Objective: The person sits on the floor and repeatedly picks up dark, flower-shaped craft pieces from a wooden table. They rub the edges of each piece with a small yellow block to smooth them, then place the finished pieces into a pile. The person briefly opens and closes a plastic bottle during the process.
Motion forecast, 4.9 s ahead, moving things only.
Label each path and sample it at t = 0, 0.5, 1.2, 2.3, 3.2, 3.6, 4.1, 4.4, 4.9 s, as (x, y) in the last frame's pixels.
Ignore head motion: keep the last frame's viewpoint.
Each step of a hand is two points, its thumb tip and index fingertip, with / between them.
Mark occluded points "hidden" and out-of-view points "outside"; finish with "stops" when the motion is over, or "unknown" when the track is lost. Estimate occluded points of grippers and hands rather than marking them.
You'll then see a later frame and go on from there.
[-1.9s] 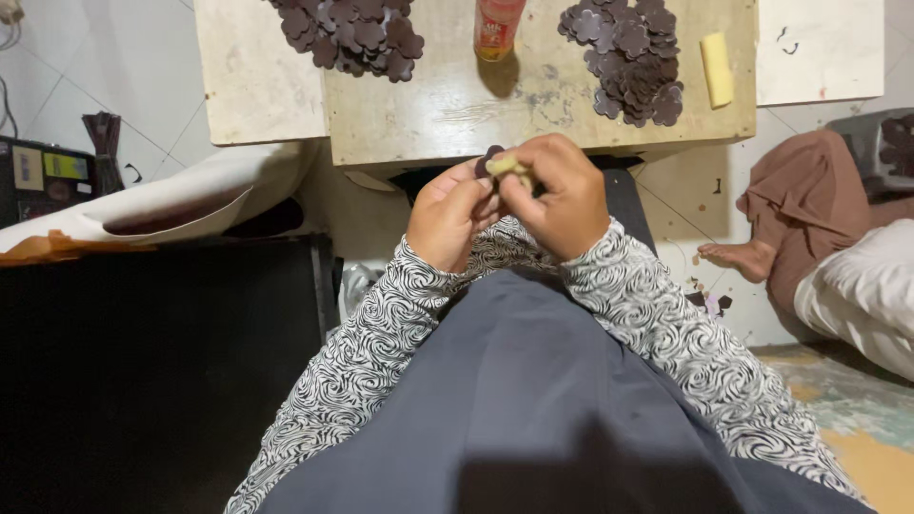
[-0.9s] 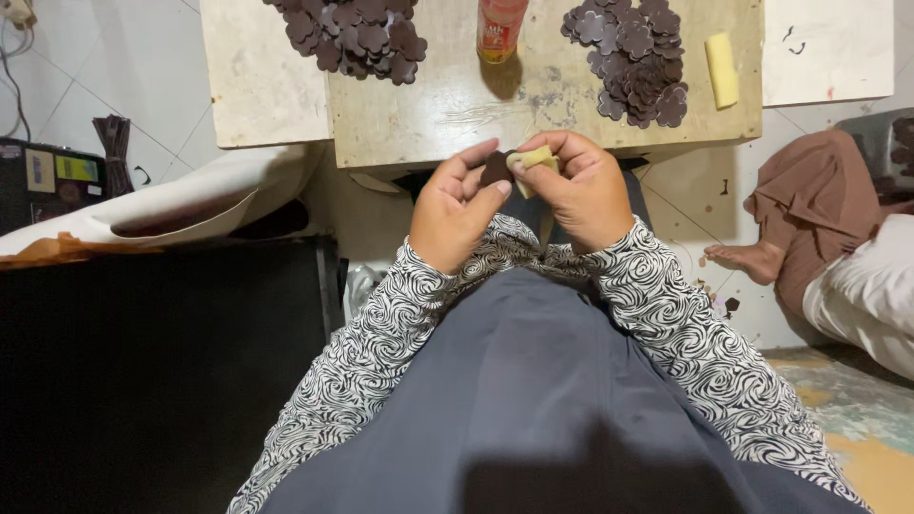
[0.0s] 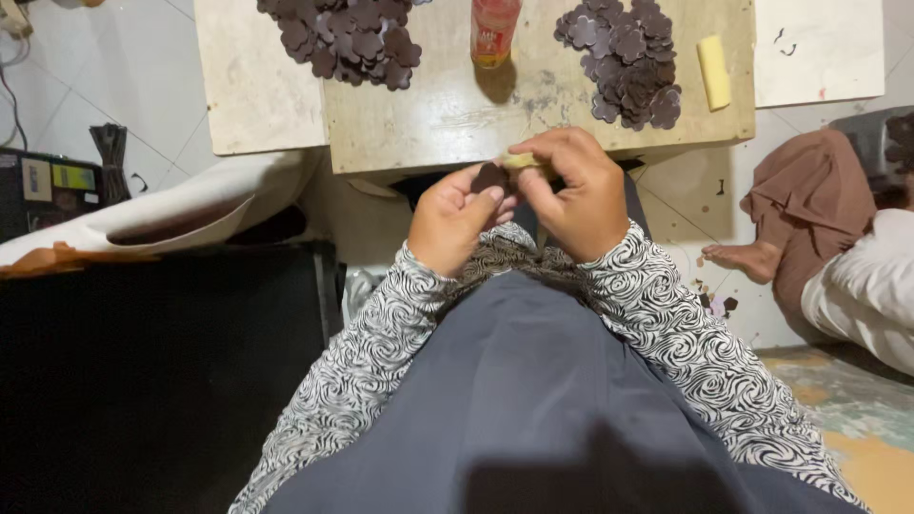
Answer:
small yellow sponge block: (520, 161) (511, 175) (565, 191) (576, 172) (577, 172) (575, 177) (563, 176) (599, 114) (583, 95)
plastic bottle with red label: (494, 29) (494, 29) (494, 29) (494, 29) (494, 29) outside (481, 72) (497, 132) (490, 142)
dark brown flower-shaped piece: (490, 178) (484, 183) (488, 203) (351, 49) hidden hidden hidden hidden hidden
left hand: (498, 190)/(512, 171) (497, 195)/(513, 179) (492, 201)/(500, 197) (377, 28)/(321, 25) (529, 73)/outside (524, 38)/outside (509, 96)/(462, 51) (486, 160)/(469, 109) (480, 170)/(465, 114)
right hand: (528, 169)/(520, 151) (521, 184)/(513, 168) (563, 171)/(556, 169) (575, 147)/(572, 153) (587, 152)/(583, 151) (583, 158)/(582, 140) (560, 165)/(563, 138) (595, 122)/(603, 84) (577, 97)/(586, 60)

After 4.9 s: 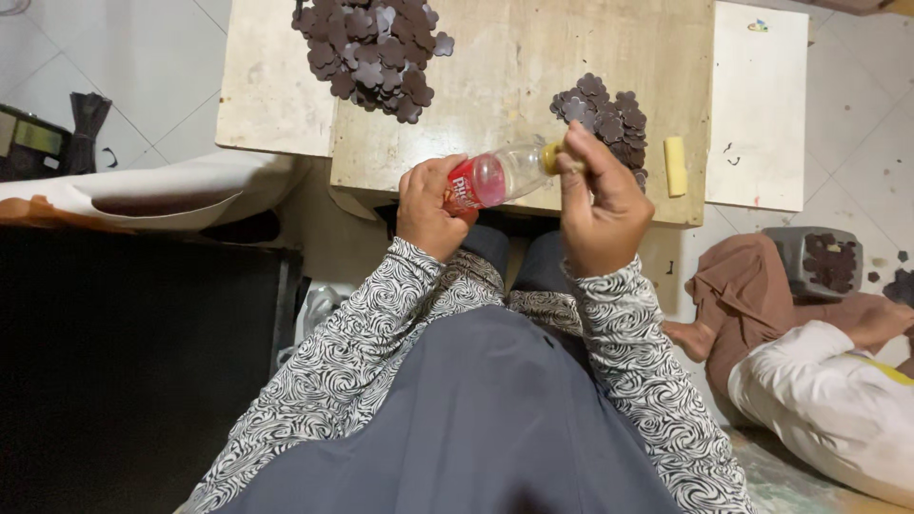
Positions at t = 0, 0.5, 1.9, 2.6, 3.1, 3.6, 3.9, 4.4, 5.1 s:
plastic bottle with red label: (496, 177) (498, 181) (523, 221) (529, 226) (531, 223) (542, 229) (543, 231) (519, 217) (518, 237)
left hand: (466, 208)/(463, 156) (456, 215)/(459, 160) (522, 245)/(506, 177) (524, 256)/(506, 192) (525, 254)/(513, 191) (534, 257)/(522, 195) (532, 257)/(524, 197) (509, 245)/(491, 178) (498, 242)/(508, 214)
right hand: (565, 160)/(576, 131) (566, 165)/(587, 133) (529, 202)/(511, 192) (517, 222)/(502, 212) (518, 216)/(504, 207) (519, 212)/(504, 205) (517, 213)/(505, 207) (556, 199)/(543, 196) (544, 209)/(529, 203)

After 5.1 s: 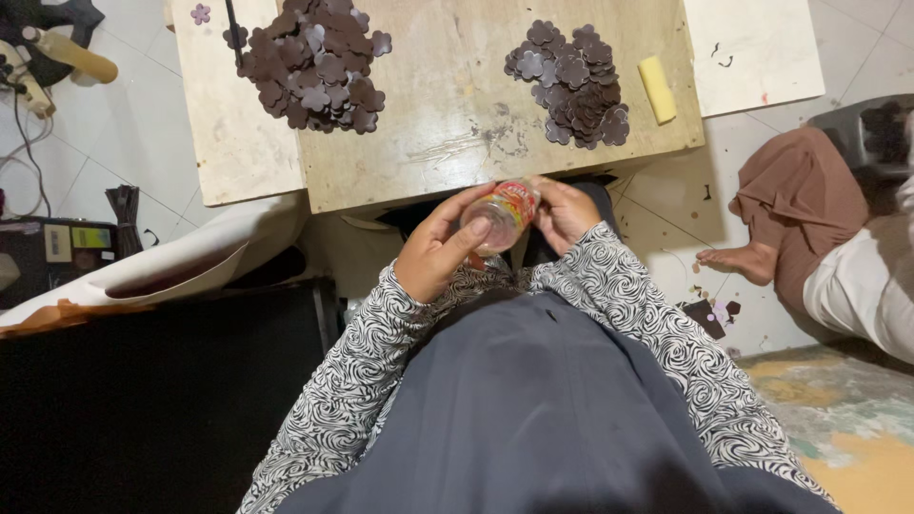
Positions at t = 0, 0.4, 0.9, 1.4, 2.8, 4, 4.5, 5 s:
small yellow sponge block: hidden (539, 159) (539, 132) (534, 138) (536, 216) (552, 203) (478, 116) (499, 125)
plastic bottle with red label: (501, 216) (509, 243) (501, 227) (500, 215) (431, 19) stops
dark brown flower-shaped piece: hidden hidden hidden hidden hidden (494, 124) (484, 136) (481, 142)
left hand: (480, 226)/(490, 193) (504, 251)/(504, 214) (509, 243)/(504, 156) (506, 234)/(494, 164) (493, 56)/(460, 45) (495, 117)/(499, 112) (481, 148)/(497, 128) (470, 161)/(483, 134)
right hand: (534, 175)/(519, 173) (538, 162)/(528, 149) (543, 146)/(534, 113) (543, 154)/(539, 122) (547, 211)/(527, 210) (553, 191)/(537, 181) (505, 133)/(481, 104) (520, 139)/(493, 107)

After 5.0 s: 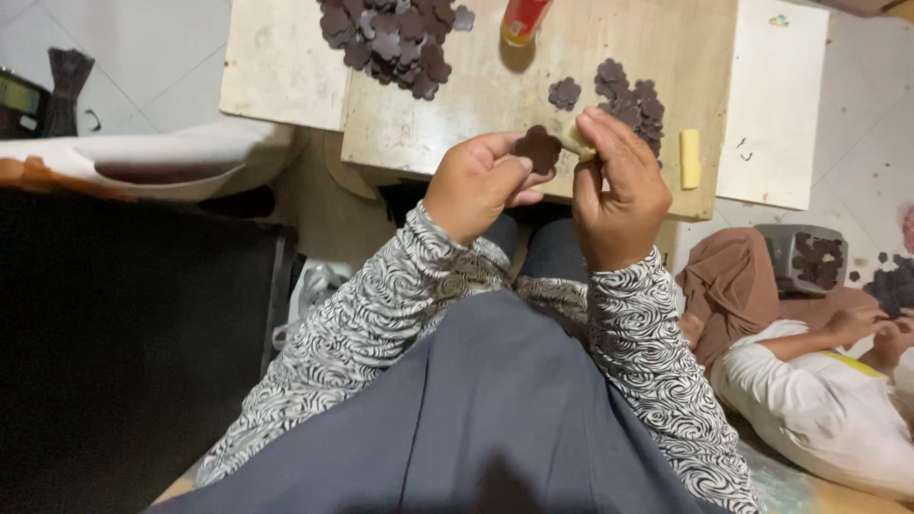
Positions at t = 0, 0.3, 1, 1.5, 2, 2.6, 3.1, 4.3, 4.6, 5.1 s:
small yellow sponge block: (577, 140) (575, 142) (570, 146) (567, 149) (585, 151) (571, 149) (555, 157) (569, 156) (554, 151) (557, 153)
dark brown flower-shaped piece: (537, 148) (529, 148) (521, 142) (522, 156) (520, 163) stops
left hand: (521, 163)/(540, 142) (517, 163)/(535, 140) (512, 157)/(539, 148) (504, 170)/(526, 155) (506, 171)/(520, 157) (508, 168)/(524, 155) (507, 175)/(523, 160) (495, 163)/(507, 150) (504, 170)/(504, 135) (499, 173)/(496, 123)
right hand: (587, 159)/(582, 121) (581, 158)/(567, 120) (535, 175)/(531, 161) (579, 158)/(573, 136) (580, 163)/(575, 132) (568, 163)/(568, 138) (568, 169)/(565, 141) (569, 172)/(568, 137) (558, 175)/(567, 135) (566, 175)/(566, 144)

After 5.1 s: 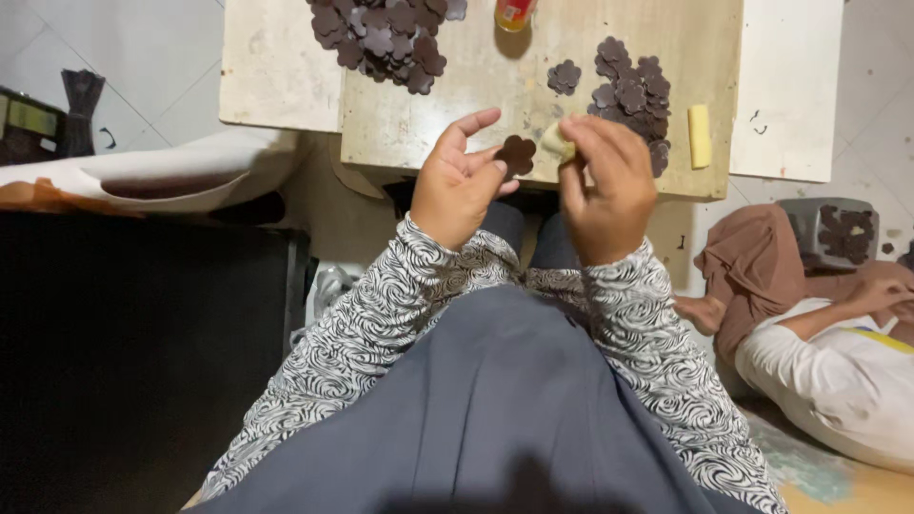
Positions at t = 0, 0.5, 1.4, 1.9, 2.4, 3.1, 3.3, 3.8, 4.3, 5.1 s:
small yellow sponge block: (557, 140) (516, 165) (537, 172) (532, 171) (538, 154) (507, 179) (554, 173) (569, 203) (565, 207) (586, 198)
dark brown flower-shaped piece: (516, 156) (508, 147) (506, 165) (511, 154) (518, 170) (512, 152) (482, 152) (408, 48) hidden hidden
left hand: (499, 164)/(494, 113) (490, 157)/(492, 120) (493, 169)/(479, 98) (505, 166)/(515, 130) (504, 173)/(517, 156) (493, 161)/(513, 142) (462, 154)/(471, 143) (437, 25)/outside (563, 78)/(549, 59) (551, 83)/(546, 77)
right hand: (568, 161)/(566, 130) (533, 187)/(522, 168) (550, 181)/(540, 162) (536, 181)/(528, 160) (542, 157)/(539, 135) (526, 193)/(522, 174) (559, 179)/(558, 162) (569, 200)/(569, 183) (562, 210)/(562, 191) (585, 194)/(582, 181)

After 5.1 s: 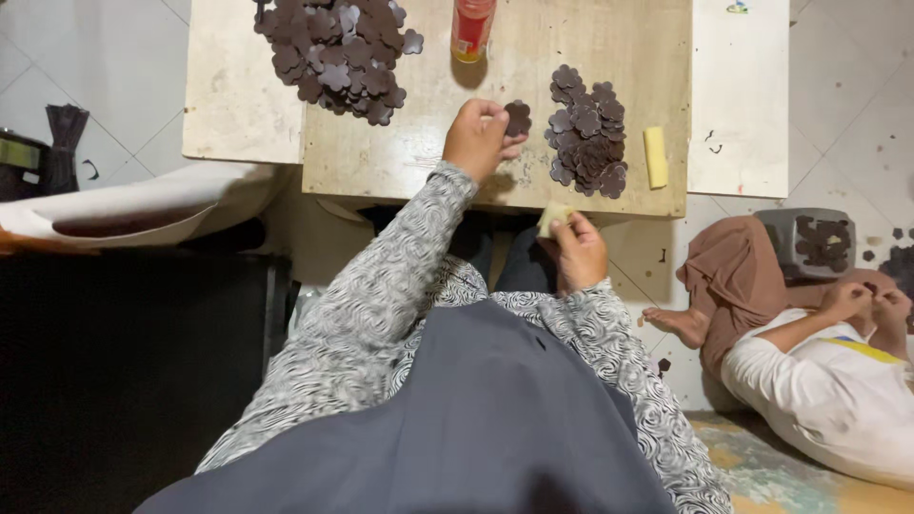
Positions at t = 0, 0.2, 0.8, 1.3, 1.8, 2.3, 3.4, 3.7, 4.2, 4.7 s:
small yellow sponge block: (554, 218) (580, 180) (512, 157) (466, 199) (466, 208) (475, 186) (476, 210) (490, 194) (457, 193) (448, 204)
dark brown flower-shaped piece: (516, 119) (505, 151) (453, 171) (450, 170) (454, 174) (454, 201) (444, 197) (443, 187) (441, 203) hidden
left hand: (512, 109)/(508, 103) (494, 156)/(503, 133) (455, 175)/(474, 149) (455, 178)/(478, 157) (453, 186)/(474, 168) (456, 194)/(478, 177) (448, 204)/(441, 164) (460, 198)/(474, 168) (459, 202)/(482, 186) (458, 206)/(481, 191)
right hand: (552, 215)/(550, 202) (579, 194)/(583, 167) (523, 166)/(514, 139) (485, 203)/(478, 192) (485, 205)/(471, 194) (485, 188)/(477, 162) (495, 217)/(485, 199) (494, 200)/(485, 184) (474, 196)/(461, 172) (471, 211)/(452, 188)

